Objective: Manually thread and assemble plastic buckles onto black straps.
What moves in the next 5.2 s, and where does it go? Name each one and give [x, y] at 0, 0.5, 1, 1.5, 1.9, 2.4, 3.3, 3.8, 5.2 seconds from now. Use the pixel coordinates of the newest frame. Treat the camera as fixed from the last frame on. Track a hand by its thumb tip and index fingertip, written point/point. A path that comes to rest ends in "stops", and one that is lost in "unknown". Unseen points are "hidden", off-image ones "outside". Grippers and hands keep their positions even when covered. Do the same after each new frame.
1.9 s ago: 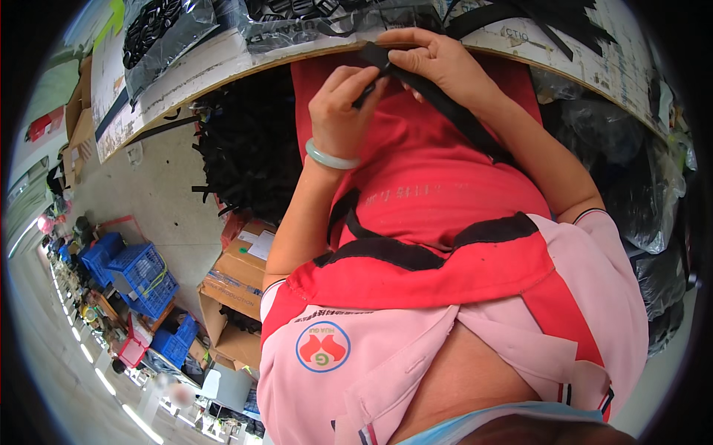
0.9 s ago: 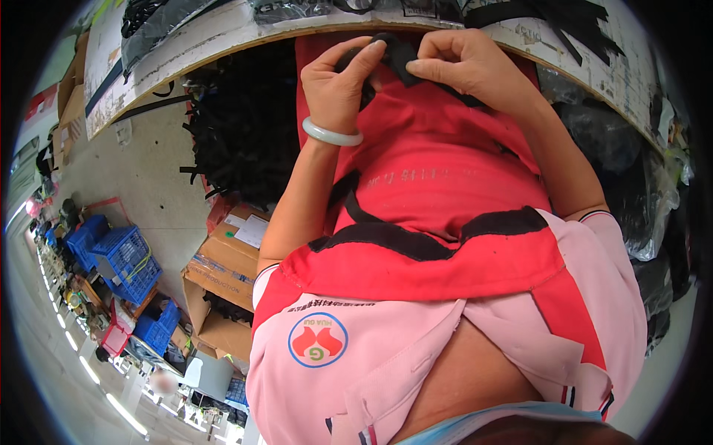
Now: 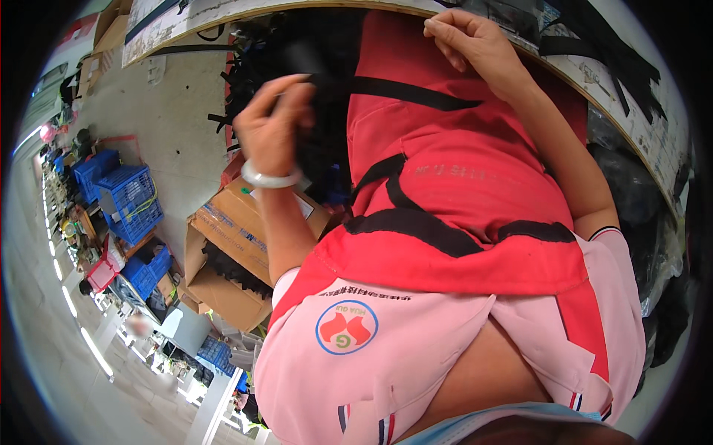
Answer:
black webbing strap: hidden hidden hidden hidden [514, 107] [498, 98] [483, 85] [416, 89] hidden
black plastic buckle: hidden [415, 74] [437, 69] [481, 92] [465, 53] [468, 54] [467, 48] [386, 75] hidden
handful of black plastic buckles: [418, 96] [403, 105] [422, 103] [452, 122] [446, 102] [438, 75] [436, 96] hidden [449, 108]
left hand: [301, 86]/[302, 76] [395, 56]/[418, 54] [429, 65]/[439, 78] [468, 82]/[479, 109] [464, 67]/[473, 66] [463, 60]/[465, 48] [461, 53]/[459, 46] [373, 77]/[376, 69] [460, 75]/[467, 86]
right hand: [430, 24]/[430, 35] [425, 68]/[421, 72] [462, 74]/[460, 70] [591, 20]/[593, 18] [504, 77]/[498, 89] [497, 45]/[481, 49] [483, 72]/[493, 92] [468, 31]/[461, 37] [580, 37]/[579, 31]

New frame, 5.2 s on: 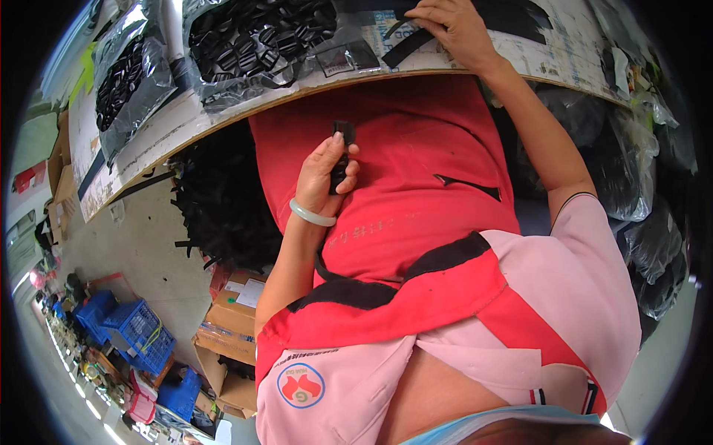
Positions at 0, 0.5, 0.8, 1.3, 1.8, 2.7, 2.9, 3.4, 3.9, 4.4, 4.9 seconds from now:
black webbing strap: [423, 34] [413, 154] [414, 150] [408, 142] [398, 151] [329, 152] [282, 178] hidden hidden hidden hidden
black plastic buckle: [342, 132] [333, 116] [327, 118] [320, 114] [321, 122] [316, 139] [233, 198] hidden hidden hidden hidden
black plastic buckle: hidden hidden hidden hidden hidden hidden hidden [298, 171] [320, 150] [327, 118] [322, 118]
handful of black plastic buckles: [339, 172] [311, 145] [308, 152] [303, 148] [320, 160] hidden hidden hidden hidden hidden hidden
left hand: [333, 138]/[345, 143] [338, 129]/[334, 124] [326, 132]/[320, 127] [322, 129]/[314, 123] [318, 130]/[329, 125] [306, 146]/[306, 137] [225, 208]/[223, 196] [314, 169]/[287, 131] [312, 152]/[316, 149] [328, 131]/[329, 122] [325, 134]/[318, 125]
right hand: [421, 23]/[417, 17] [370, 128]/[377, 129] [361, 124]/[367, 133] [343, 112]/[337, 108] [335, 125]/[333, 124] [321, 131]/[325, 141] [304, 110]/[309, 116] [305, 171]/[302, 173] [383, 75]/[375, 69] [344, 127]/[350, 139] [338, 112]/[342, 128]

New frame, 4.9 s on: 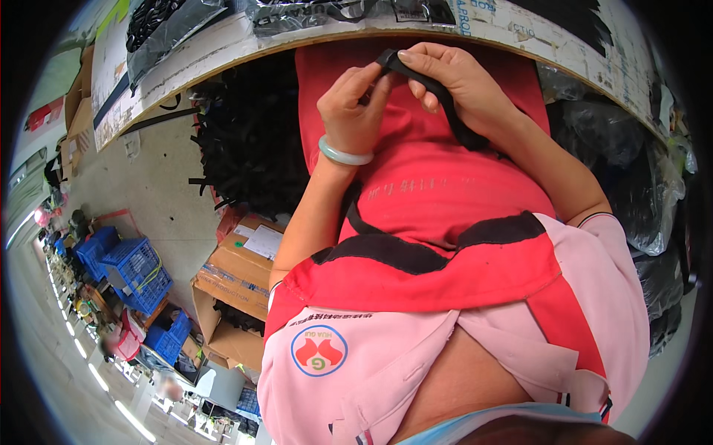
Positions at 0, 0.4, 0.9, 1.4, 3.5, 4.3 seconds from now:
black webbing strap: [443, 98] [441, 102] [409, 75] [405, 87] hidden hidden
black plastic buckle: hidden [362, 110] hidden hidden [407, 84] [403, 40]
left hand: [385, 77]/[380, 66] [368, 67]/[386, 69] [375, 66]/[385, 66] [387, 79]/[387, 67] [408, 89]/[416, 76] [403, 59]/[402, 46]
right hand: [409, 55]/[408, 72] [409, 64]/[398, 60] [417, 70]/[410, 61] [401, 67]/[406, 71] outside [428, 38]/[421, 50]

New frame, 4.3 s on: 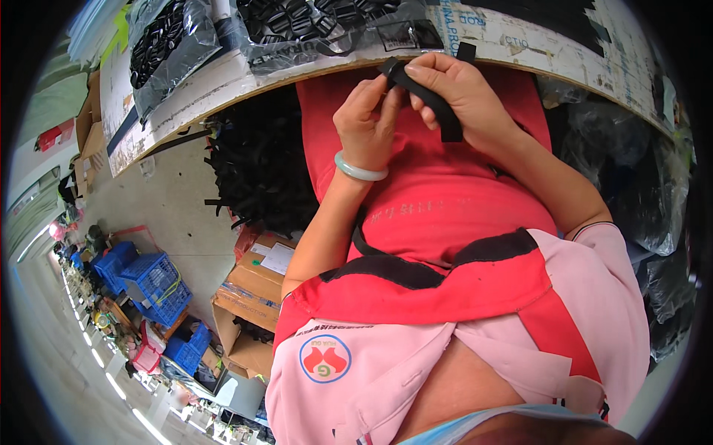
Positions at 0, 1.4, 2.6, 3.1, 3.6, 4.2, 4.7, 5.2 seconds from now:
black webbing strap: [443, 115] [415, 111] hidden hidden hidden hidden hidden hidden
black plastic buckle: [392, 70] [399, 88] hidden hidden hidden hidden hidden hidden
black plastic buckle: hidden hidden hidden hidden hidden [408, 55] [420, 82] [416, 96]
handful of black plastic buckles: hidden hidden hidden hidden [287, 1] [379, 85] [387, 89] [390, 112]
left hand: [395, 89]/[393, 75] [397, 99]/[394, 86] [246, 124]/[230, 117] [378, 9]/outside outside [389, 62]/[403, 43] [413, 87]/[417, 78] [417, 102]/[416, 101]
right hand: [415, 67]/[411, 79] [413, 92]/[416, 99] [405, 123]/[395, 112] [408, 121]/[398, 108] [407, 123]/[395, 111] [423, 48]/[419, 62] [434, 75]/[433, 101] [515, 43]/[514, 22]

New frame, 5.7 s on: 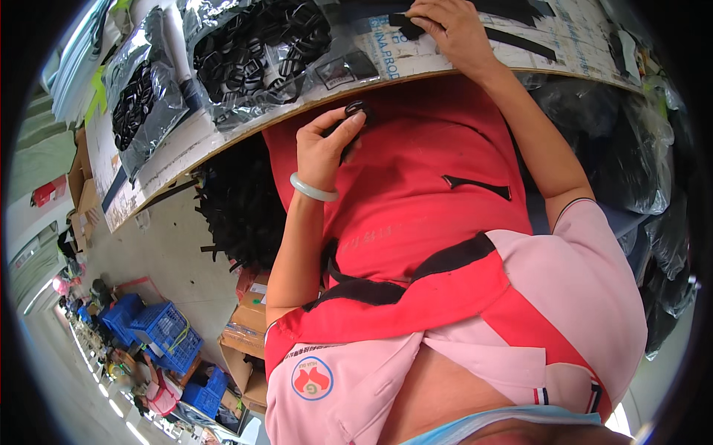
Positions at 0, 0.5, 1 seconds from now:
black webbing strap: [414, 27] [419, 68] [407, 137]
left hand: [360, 119]/[360, 114] [364, 117]/[364, 113] [357, 114]/[351, 103]
right hand: [418, 22]/[416, 11] [423, 73]/[420, 61] [374, 101]/[374, 109]

